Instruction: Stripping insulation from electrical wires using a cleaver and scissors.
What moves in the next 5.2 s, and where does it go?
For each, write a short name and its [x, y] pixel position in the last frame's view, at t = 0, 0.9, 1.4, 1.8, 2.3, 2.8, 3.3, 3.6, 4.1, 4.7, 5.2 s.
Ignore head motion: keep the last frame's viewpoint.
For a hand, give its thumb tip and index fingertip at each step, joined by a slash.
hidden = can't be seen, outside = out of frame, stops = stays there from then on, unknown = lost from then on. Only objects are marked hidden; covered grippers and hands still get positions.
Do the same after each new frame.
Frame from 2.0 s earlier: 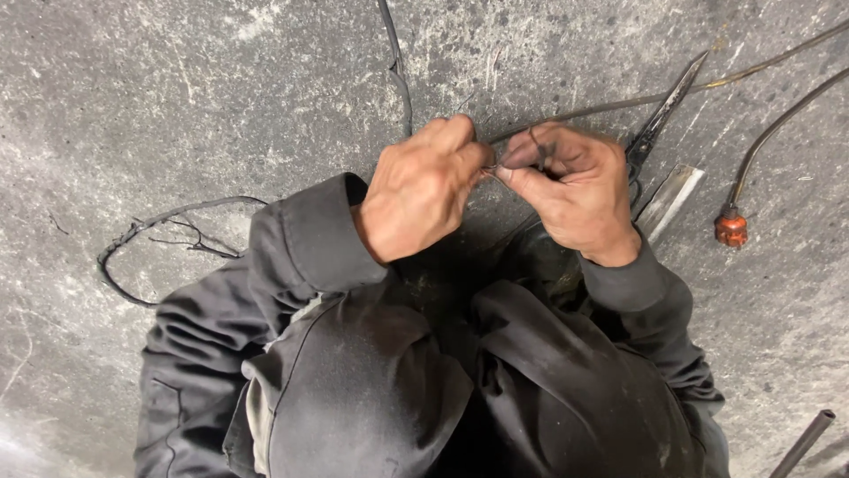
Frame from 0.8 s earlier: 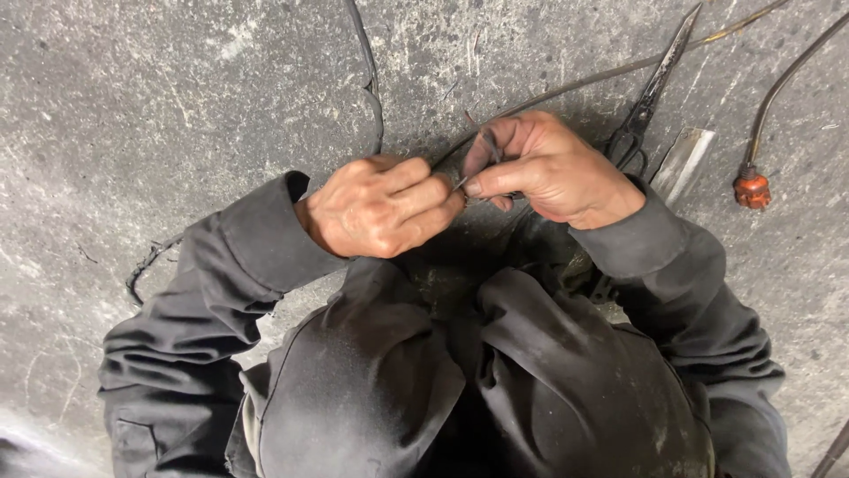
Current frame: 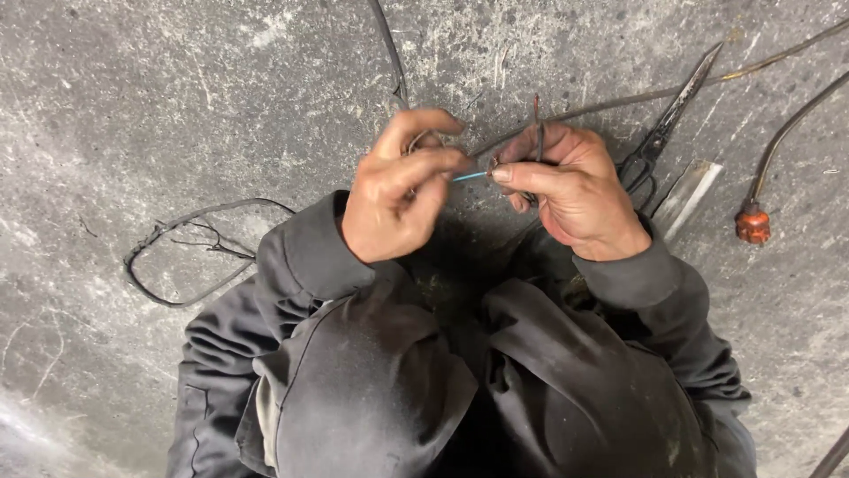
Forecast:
thick dark gray cable: [399, 86] [392, 110] [383, 98] [410, 111] [419, 117] [409, 129] [415, 112] [425, 135] [393, 106] [398, 113] [428, 117]
thin dark cord with stripped ends: [539, 149] [516, 208] [518, 165] [500, 193] [527, 210] [520, 214] [522, 200] [484, 241] [517, 184] [504, 195] [492, 190]
left hand: [443, 165]/[461, 153] [459, 211]/[472, 192] [452, 199]/[468, 180] [458, 223]/[477, 205] [478, 214]/[475, 205] [474, 219]/[478, 214] [474, 223]/[479, 212] [474, 211]/[478, 203] [437, 230]/[465, 207] [444, 225]/[456, 210] [456, 185]/[455, 180]
right hand: [506, 171]/[511, 165] [487, 203]/[497, 195] [491, 184]/[494, 171] [492, 198]/[488, 180] [493, 203]/[511, 196] [508, 218]/[507, 186] [490, 223]/[490, 202] [486, 211]/[492, 195] [487, 208]/[468, 155] [476, 212]/[491, 158] [468, 189]/[492, 159]

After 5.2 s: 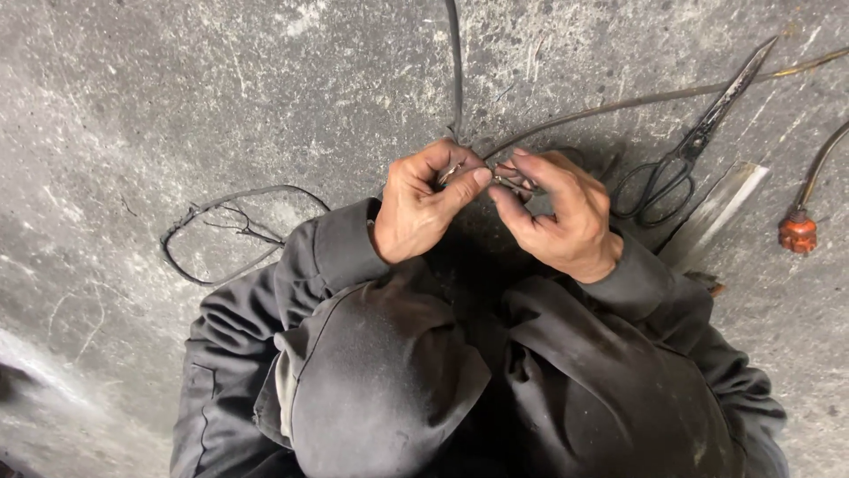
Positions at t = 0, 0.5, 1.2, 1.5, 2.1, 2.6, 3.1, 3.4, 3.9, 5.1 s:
thick dark gray cable: [458, 106] [423, 81] [431, 101] [425, 117] [417, 117] [435, 97] [431, 102] [424, 115] [417, 127] [357, 130]
thin dark cord with stripped ends: [520, 183] [534, 181] [525, 188] [492, 227] [530, 183] [541, 161] [541, 185] [527, 203] [480, 232] [586, 192]
left hand: [484, 177]/[482, 172] [465, 206]/[494, 188] [488, 189]/[497, 172] [489, 194]/[493, 185] [479, 205]/[491, 194] [472, 190]/[506, 173] [496, 201]/[495, 182] [489, 201]/[485, 190] [469, 226]/[470, 225] [460, 259]/[468, 260]
right hand: [495, 182]/[522, 152] [504, 183]/[529, 136] [508, 185]/[524, 162] [510, 208]/[501, 196] [509, 191]/[521, 162] [521, 188]/[523, 160] [515, 196]/[524, 171] [507, 202]/[509, 189] [498, 231]/[490, 218] [519, 267]/[516, 264]

